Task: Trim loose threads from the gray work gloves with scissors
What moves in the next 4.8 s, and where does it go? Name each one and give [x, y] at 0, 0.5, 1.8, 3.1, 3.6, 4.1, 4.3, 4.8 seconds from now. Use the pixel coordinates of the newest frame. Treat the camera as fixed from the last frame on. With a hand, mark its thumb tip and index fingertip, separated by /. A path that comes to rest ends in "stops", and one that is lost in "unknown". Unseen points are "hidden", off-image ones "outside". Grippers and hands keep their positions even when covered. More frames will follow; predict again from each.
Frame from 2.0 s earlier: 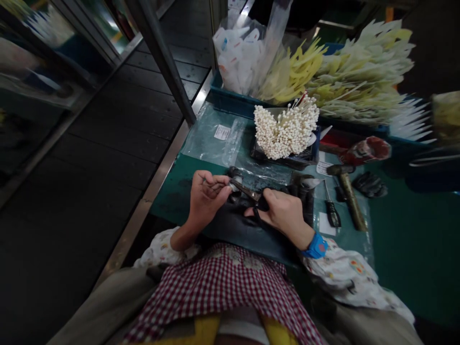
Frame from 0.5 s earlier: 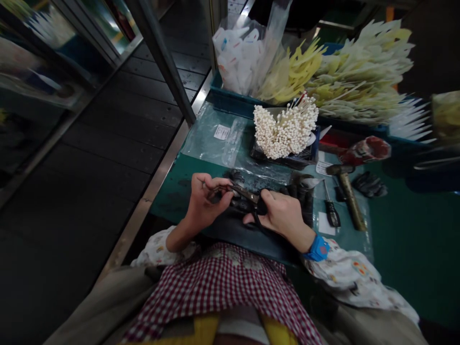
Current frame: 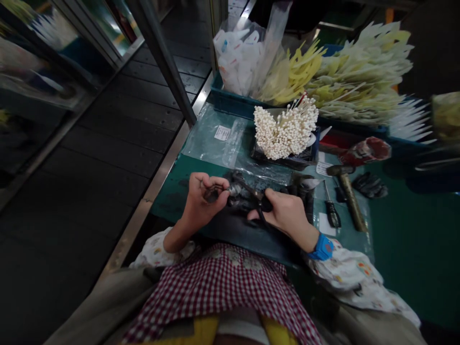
small gray fabric piece: [231, 191] [226, 180] [231, 179] [231, 187] stops
left hand: [226, 193]/[207, 186] [222, 185]/[220, 178] [231, 185]/[229, 175] [232, 190]/[216, 192] [232, 190]/[213, 189] [231, 190]/[211, 187] stops
right hand: [247, 211]/[266, 205] [252, 216]/[269, 215] [246, 216]/[263, 216] [243, 210]/[264, 203] stops

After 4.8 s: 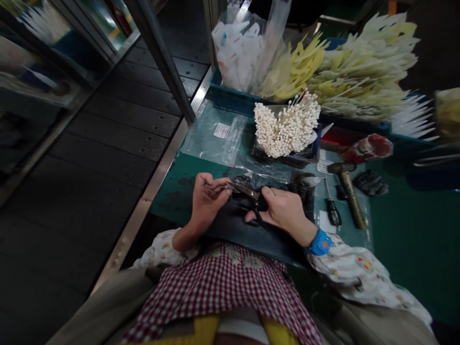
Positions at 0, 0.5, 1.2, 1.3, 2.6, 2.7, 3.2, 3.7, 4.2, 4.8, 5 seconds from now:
black-handled scissors: [254, 196] [270, 191] [260, 204] [262, 203] [263, 192] [264, 192] [263, 192] [259, 188] [260, 188] [261, 192] [261, 191]
small gray fabric piece: [230, 186] [226, 183] [232, 179] [233, 175] [236, 182] [237, 182] [237, 183] [237, 182] [235, 181] stops
left hand: [233, 191]/[210, 185] [222, 183]/[207, 175] [236, 187]/[227, 175] [234, 183]/[227, 174] [240, 186]/[236, 178] [240, 186]/[234, 177] [242, 186]/[229, 173] [240, 184]/[226, 170] [238, 184]/[222, 166] [238, 184]/[232, 179] [236, 180]/[232, 176]
right hand: [241, 214]/[262, 199] [259, 203]/[275, 200] [250, 218]/[267, 212] [252, 219]/[269, 213] [258, 201]/[277, 194] [259, 201]/[278, 194] [255, 202]/[275, 193] [250, 203]/[271, 191] [251, 202]/[271, 192] [253, 207]/[271, 196] [254, 203]/[273, 195]

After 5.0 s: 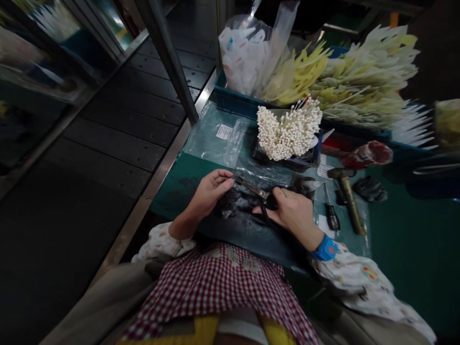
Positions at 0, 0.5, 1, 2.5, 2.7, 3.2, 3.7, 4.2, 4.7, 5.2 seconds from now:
small gray fabric piece: [236, 179] [237, 186] [236, 187] [234, 186] [231, 186] [233, 188] [231, 186] [233, 183] [232, 186] [233, 187]
left hand: [237, 181]/[233, 177] [239, 191]/[231, 184] [239, 192]/[231, 183] [233, 188]/[225, 184] [234, 192]/[223, 180] [236, 193]/[218, 178] [231, 190]/[214, 178] [232, 189]/[215, 179] [232, 190]/[216, 180] [232, 189]/[222, 184]
right hand: [255, 205]/[273, 198] [256, 206]/[274, 201] [254, 203]/[272, 198] [253, 205]/[270, 200] [252, 202]/[270, 198] [248, 204]/[267, 196] [245, 204]/[265, 198] [252, 208]/[270, 203] [247, 204]/[267, 198] [243, 207]/[263, 197]

